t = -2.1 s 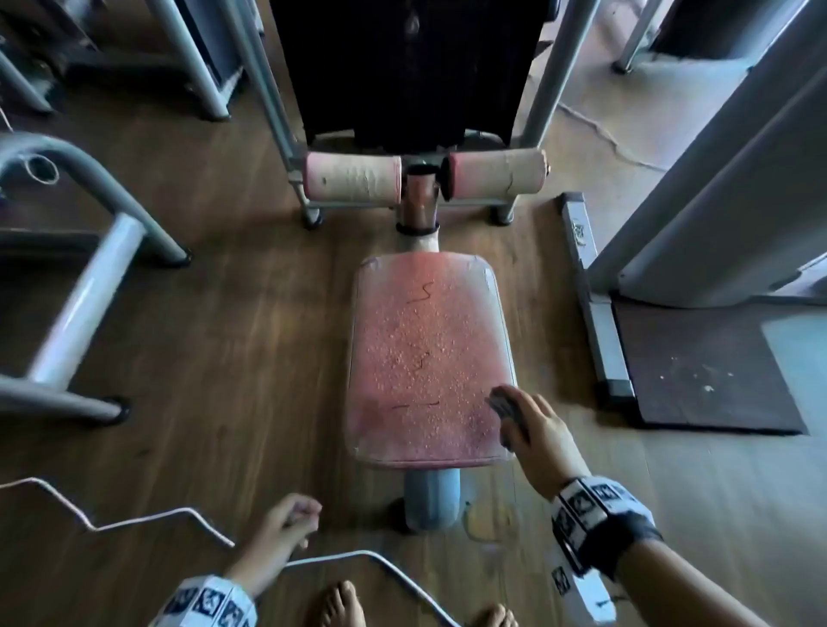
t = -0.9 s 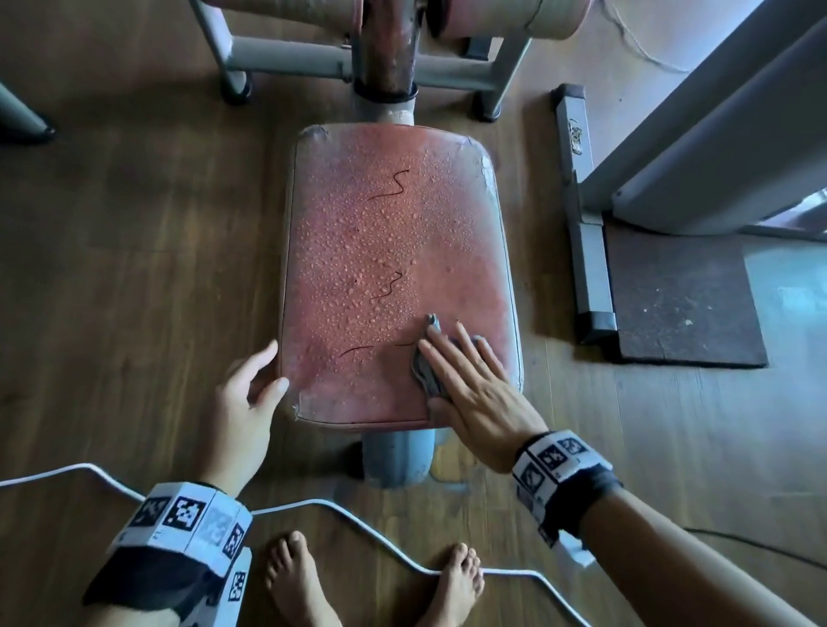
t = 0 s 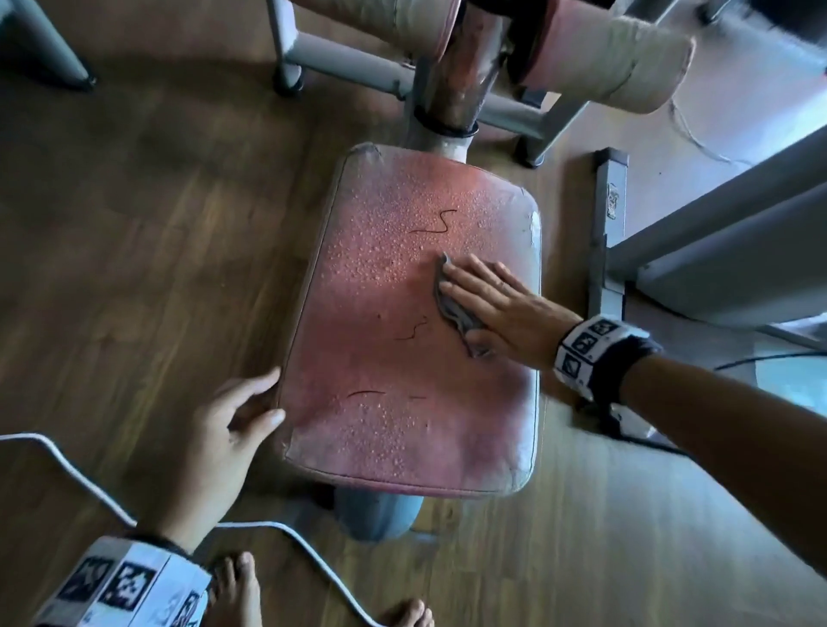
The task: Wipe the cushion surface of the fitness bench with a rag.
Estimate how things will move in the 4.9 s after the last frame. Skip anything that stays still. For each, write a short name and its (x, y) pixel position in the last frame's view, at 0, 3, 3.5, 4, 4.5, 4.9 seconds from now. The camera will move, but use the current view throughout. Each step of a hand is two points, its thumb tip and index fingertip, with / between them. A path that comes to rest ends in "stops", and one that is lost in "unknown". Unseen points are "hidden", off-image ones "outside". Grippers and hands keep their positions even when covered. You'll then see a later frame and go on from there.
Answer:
gray rag: (459, 303) (528, 316) (528, 352) (528, 384) (525, 437) (528, 433)
right hand: (467, 331)/(449, 283) (516, 305)/(525, 300) (514, 349)/(526, 340) (517, 387)/(532, 369) (515, 436)/(528, 423) (518, 423)/(529, 414)

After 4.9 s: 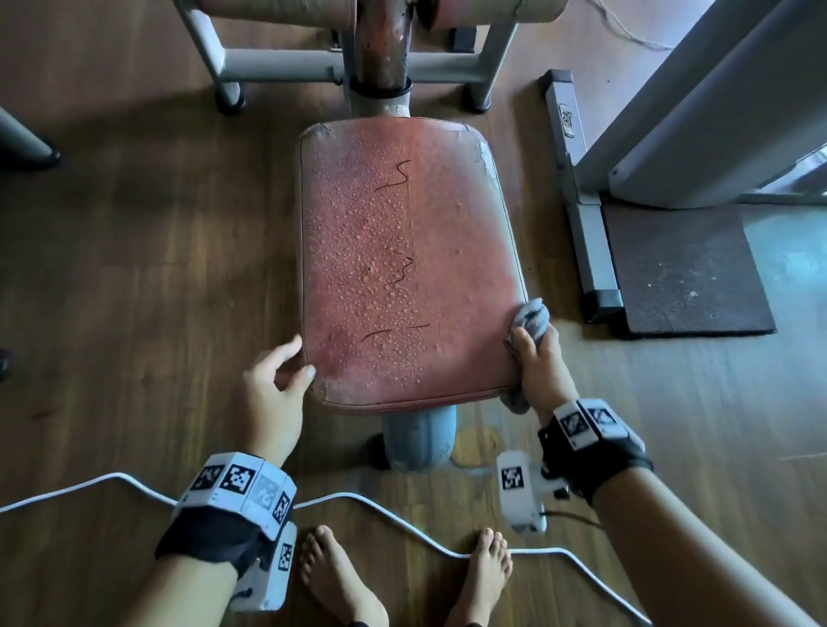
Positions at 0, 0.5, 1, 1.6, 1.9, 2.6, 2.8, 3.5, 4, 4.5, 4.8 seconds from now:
gray rag: (527, 334) (516, 376) (504, 382) (482, 322) (479, 334) (446, 354) (385, 352) (393, 406) (420, 412) (439, 399) (384, 398)
left hand: (309, 367)/(301, 338) (300, 338)/(296, 312) (301, 339)/(296, 316) (306, 359)/(299, 326) (359, 337)/(334, 305) (477, 389)/(488, 373) (422, 396)/(412, 349) (410, 394)/(342, 416) (426, 397)/(363, 419) (461, 388)/(394, 416) (399, 387)/(336, 425)
right hand: (515, 325)/(525, 319) (516, 361)/(543, 374) (501, 366)/(538, 388) (453, 328)/(478, 286) (523, 313)/(509, 291) (544, 304)/(531, 287) (529, 314)/(527, 289) (483, 327)/(512, 272) (488, 334)/(511, 271) (503, 338)/(515, 272) (509, 336)/(513, 272)

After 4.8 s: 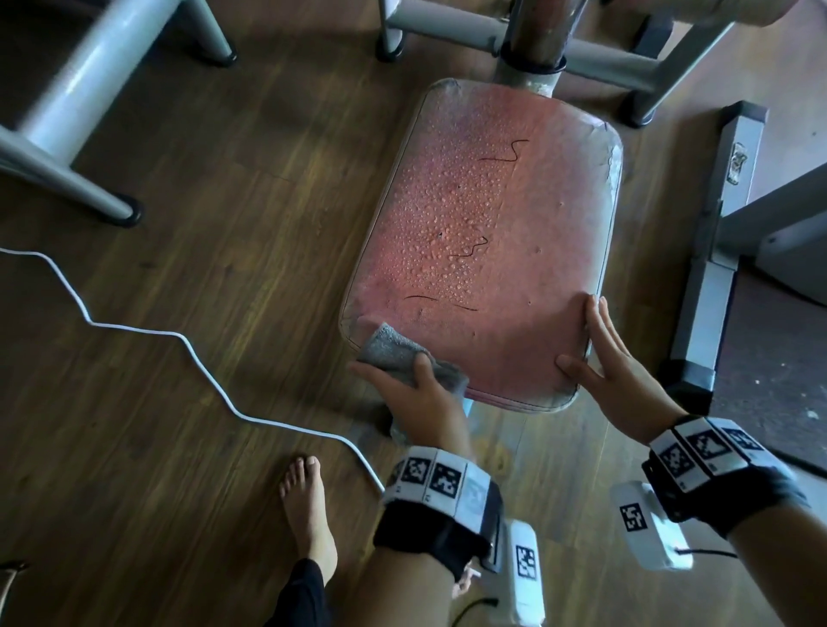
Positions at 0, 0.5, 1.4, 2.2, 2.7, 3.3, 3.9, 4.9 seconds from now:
gray rag: (407, 362) (465, 387) (390, 294) (382, 315) (388, 316) (422, 312) (404, 314) (459, 117)
left hand: (423, 358)/(353, 366) (477, 381)/(410, 382) (419, 313)/(403, 257) (403, 371)/(412, 323) (421, 360)/(423, 316) (465, 355)/(473, 309) (452, 346)/(452, 296) (483, 130)/(492, 89)
right hand: (557, 356)/(591, 292) (573, 364)/(591, 291) (531, 337)/(595, 306) stops

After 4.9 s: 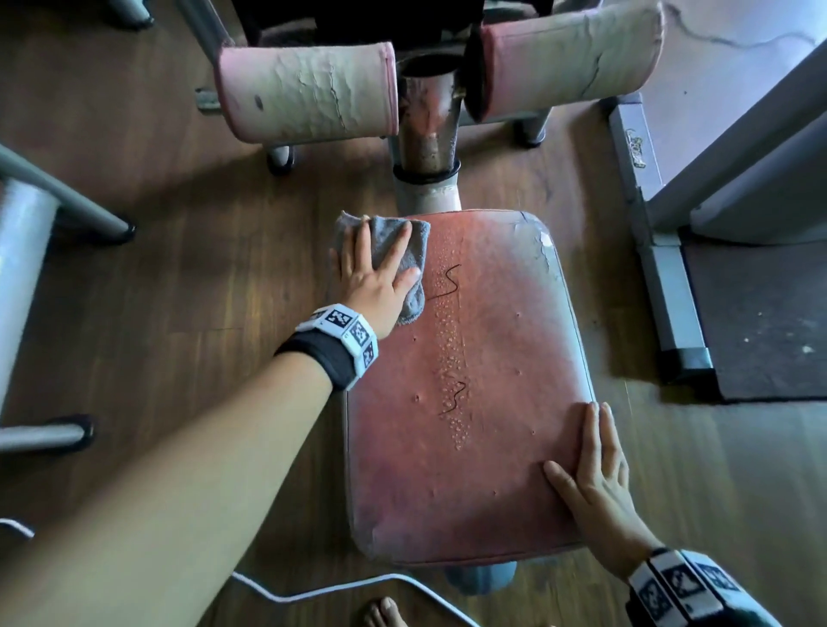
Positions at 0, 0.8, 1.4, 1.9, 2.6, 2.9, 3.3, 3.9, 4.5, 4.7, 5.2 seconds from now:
gray rag: (384, 262) (408, 484) (399, 451) (404, 464) (413, 429) (419, 422) (417, 416) (410, 384) (454, 408) (431, 401) (424, 397)
left hand: (413, 270)/(405, 228) (472, 506)/(453, 445) (458, 465)/(437, 408) (470, 481)/(449, 423) (480, 448)/(458, 393) (487, 442)/(464, 385) (484, 434)/(462, 377) (487, 433)/(468, 362) (454, 403)/(461, 366) (381, 384)/(369, 338) (467, 424)/(458, 364)

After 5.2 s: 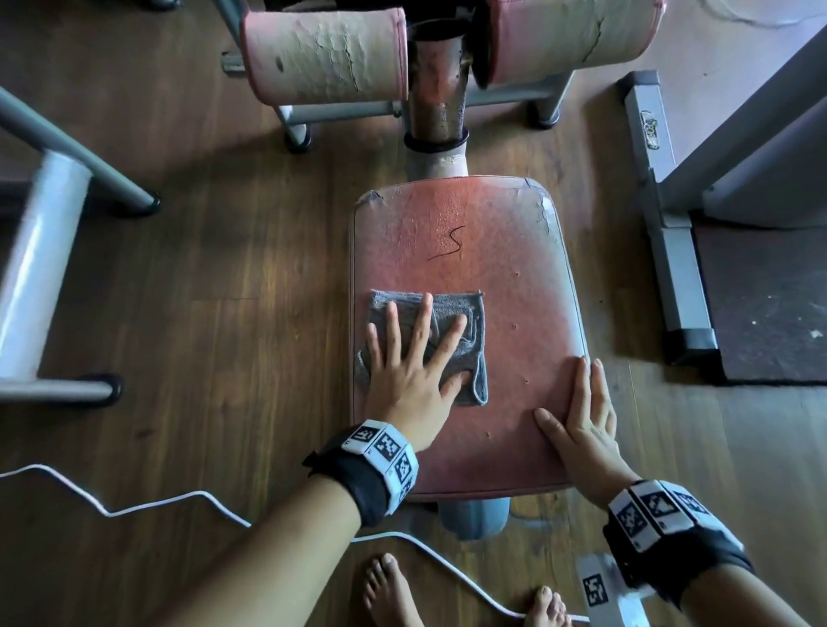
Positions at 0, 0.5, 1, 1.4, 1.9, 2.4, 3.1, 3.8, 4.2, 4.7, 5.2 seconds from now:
gray rag: (424, 346) (424, 303) (426, 291) (433, 293) (442, 285) (451, 281) (459, 269) (436, 202) (468, 207) (420, 206) (437, 200)
left hand: (463, 373)/(457, 317) (461, 326)/(456, 271) (460, 312)/(453, 259) (469, 320)/(459, 262) (481, 312)/(475, 254) (491, 308)/(482, 250) (495, 296)/(486, 237) (472, 217)/(451, 170) (489, 227)/(492, 179) (429, 208)/(413, 173) (441, 202)/(441, 170)
right hand: (536, 410)/(585, 357) (535, 411)/(583, 355) (539, 313)/(577, 282) (537, 314)/(577, 281) (538, 314)/(579, 280) (537, 313)/(578, 279) (537, 312)/(577, 281) (537, 312)/(575, 281) (536, 316)/(574, 281) (533, 316)/(574, 280) (536, 309)/(580, 276)

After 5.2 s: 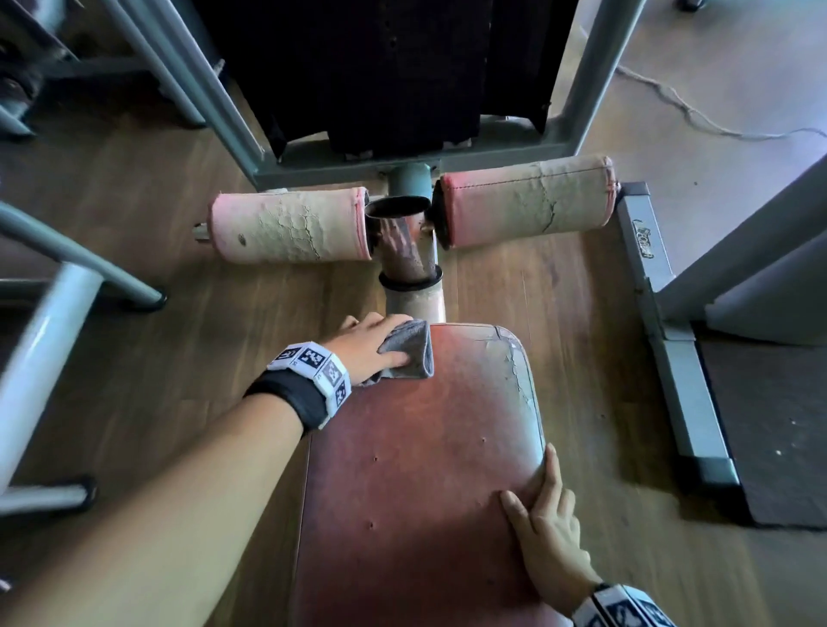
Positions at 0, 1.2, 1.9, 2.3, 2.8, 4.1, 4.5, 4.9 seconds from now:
gray rag: (404, 349) (422, 347) (500, 354) (368, 354) (337, 398) (324, 456) (321, 501) (320, 583)
left hand: (407, 354)/(411, 317) (431, 345)/(440, 313) (508, 353)/(518, 323) (368, 358)/(365, 324) (333, 409)/(309, 386) (328, 471)/(302, 434) (322, 514)/(292, 469) (325, 603)/(284, 544)
right hand: (506, 482)/(555, 441) (504, 500)/(555, 440) (505, 500)/(553, 441) (503, 499)/(549, 441) (505, 505)/(547, 442) (513, 497)/(555, 450) (512, 585)/(554, 529) (530, 610)/(569, 549)

